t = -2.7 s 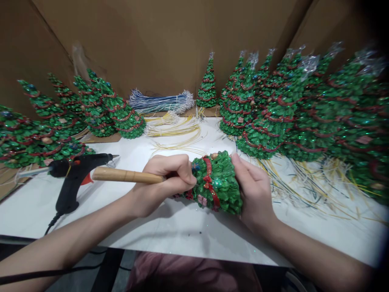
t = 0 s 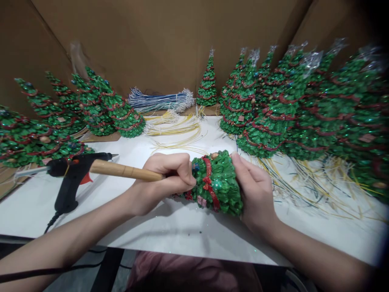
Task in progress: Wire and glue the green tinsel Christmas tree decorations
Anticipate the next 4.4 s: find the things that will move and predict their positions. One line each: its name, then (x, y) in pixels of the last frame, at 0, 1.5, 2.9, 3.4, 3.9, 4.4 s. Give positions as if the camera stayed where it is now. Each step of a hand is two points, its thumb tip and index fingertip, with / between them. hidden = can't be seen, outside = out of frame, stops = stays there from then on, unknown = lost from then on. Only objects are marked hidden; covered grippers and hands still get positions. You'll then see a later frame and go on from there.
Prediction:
wooden-handled pick tool: (142, 174) (139, 176) (142, 174) (149, 162) stops
left hand: (194, 181)/(181, 189) (192, 179)/(180, 190) (192, 179)/(180, 189) (193, 180)/(182, 182) stops

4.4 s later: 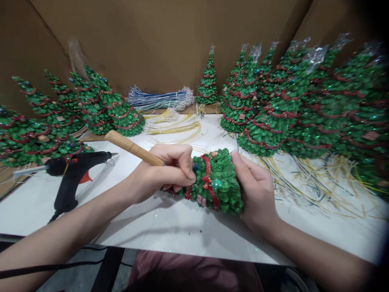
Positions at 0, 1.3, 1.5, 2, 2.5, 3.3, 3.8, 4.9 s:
wooden-handled pick tool: (149, 158) (105, 171) (136, 206) (168, 209) (177, 205) (192, 183) (205, 185) (99, 162)
green Christmas tree with red garland: (207, 179) (201, 179) (201, 179) (202, 177) (203, 178) (203, 176) (208, 174) (196, 180)
left hand: (194, 179)/(181, 179) (174, 167)/(172, 173) (172, 167)/(188, 167) (178, 173)/(188, 175) (186, 174)/(182, 182) (179, 173)/(179, 185) (190, 174)/(188, 183) (151, 160)/(175, 160)
right hand: (231, 154)/(234, 180) (231, 152)/(231, 176) (232, 150)/(231, 174) (237, 145)/(238, 174) (234, 145)/(235, 172) (235, 146)/(240, 175) (237, 146)/(240, 175) (234, 148)/(237, 178)

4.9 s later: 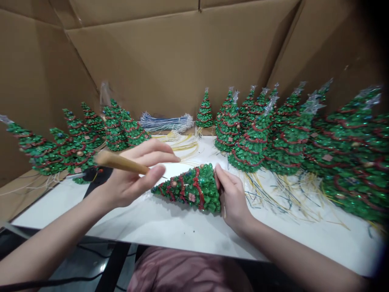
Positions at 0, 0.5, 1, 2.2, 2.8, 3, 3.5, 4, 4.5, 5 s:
wooden-handled pick tool: (137, 168) (146, 202) (150, 207) (146, 216) (154, 190) (149, 187) (156, 217) (159, 219) (167, 210) (165, 203)
left hand: (164, 168)/(176, 170) (175, 192)/(180, 189) (175, 192)/(181, 195) (179, 192)/(178, 201) (178, 185)/(173, 193) (176, 184)/(171, 190) (174, 191)/(183, 186) (180, 185)/(177, 189) (182, 181)/(175, 188) (183, 184)/(184, 189)

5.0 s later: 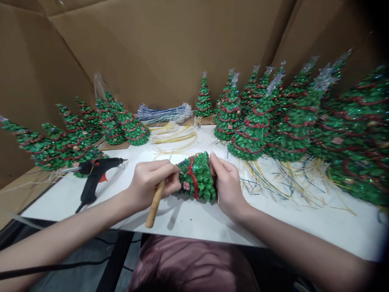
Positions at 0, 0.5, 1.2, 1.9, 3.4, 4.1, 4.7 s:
wooden-handled pick tool: (159, 193) (153, 197) (164, 185) (151, 173) (159, 177) (160, 178) (170, 177)
left hand: (176, 174)/(178, 178) (176, 178)/(177, 177) (175, 177)/(170, 183) (166, 160)/(167, 163) (183, 177)/(180, 181) (184, 178)/(180, 180) (170, 170)/(174, 180)

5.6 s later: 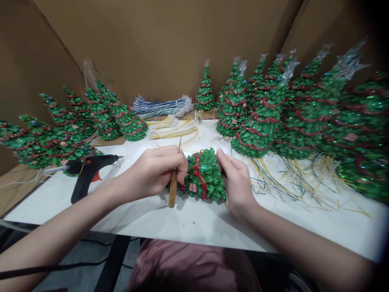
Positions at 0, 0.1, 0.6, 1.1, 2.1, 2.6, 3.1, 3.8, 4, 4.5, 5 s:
wooden-handled pick tool: (174, 178) (173, 177) (146, 148) (138, 176) (145, 176) (146, 175) (141, 175) (143, 174) (145, 174) (148, 179) (145, 174)
left hand: (169, 170)/(178, 183) (173, 170)/(178, 180) (180, 152)/(187, 164) (169, 179)/(166, 180) (173, 180)/(170, 182) (173, 181)/(171, 181) (173, 177)/(168, 178) (173, 179)/(169, 181) (173, 180)/(170, 182) (179, 181)/(175, 185) (171, 171)/(171, 170)
right hand: (216, 150)/(220, 172) (216, 150)/(221, 172) (216, 147)/(221, 170) (215, 147)/(223, 168) (214, 149)/(209, 161) (215, 149)/(212, 165) (216, 149)/(215, 167) (215, 149)/(216, 167) (216, 149)/(215, 167) (216, 149)/(211, 163) (216, 149)/(215, 167)

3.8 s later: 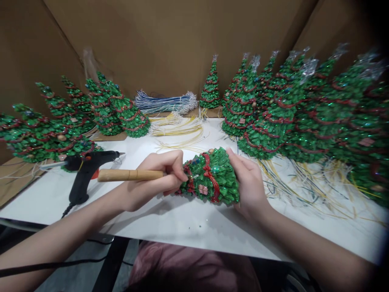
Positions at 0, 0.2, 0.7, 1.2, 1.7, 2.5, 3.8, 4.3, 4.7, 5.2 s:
wooden-handled pick tool: (148, 174) (150, 174) (154, 180) (151, 174) (155, 177) (145, 173) (148, 171) (146, 170) (149, 166) (151, 167)
left hand: (180, 180)/(177, 182) (180, 181)/(178, 183) (187, 182)/(183, 186) (180, 172)/(179, 171) (179, 176)/(174, 176) (175, 173)/(169, 176) (174, 173)/(170, 174) (174, 172)/(168, 177) (175, 174)/(169, 174) (176, 174)/(172, 173)

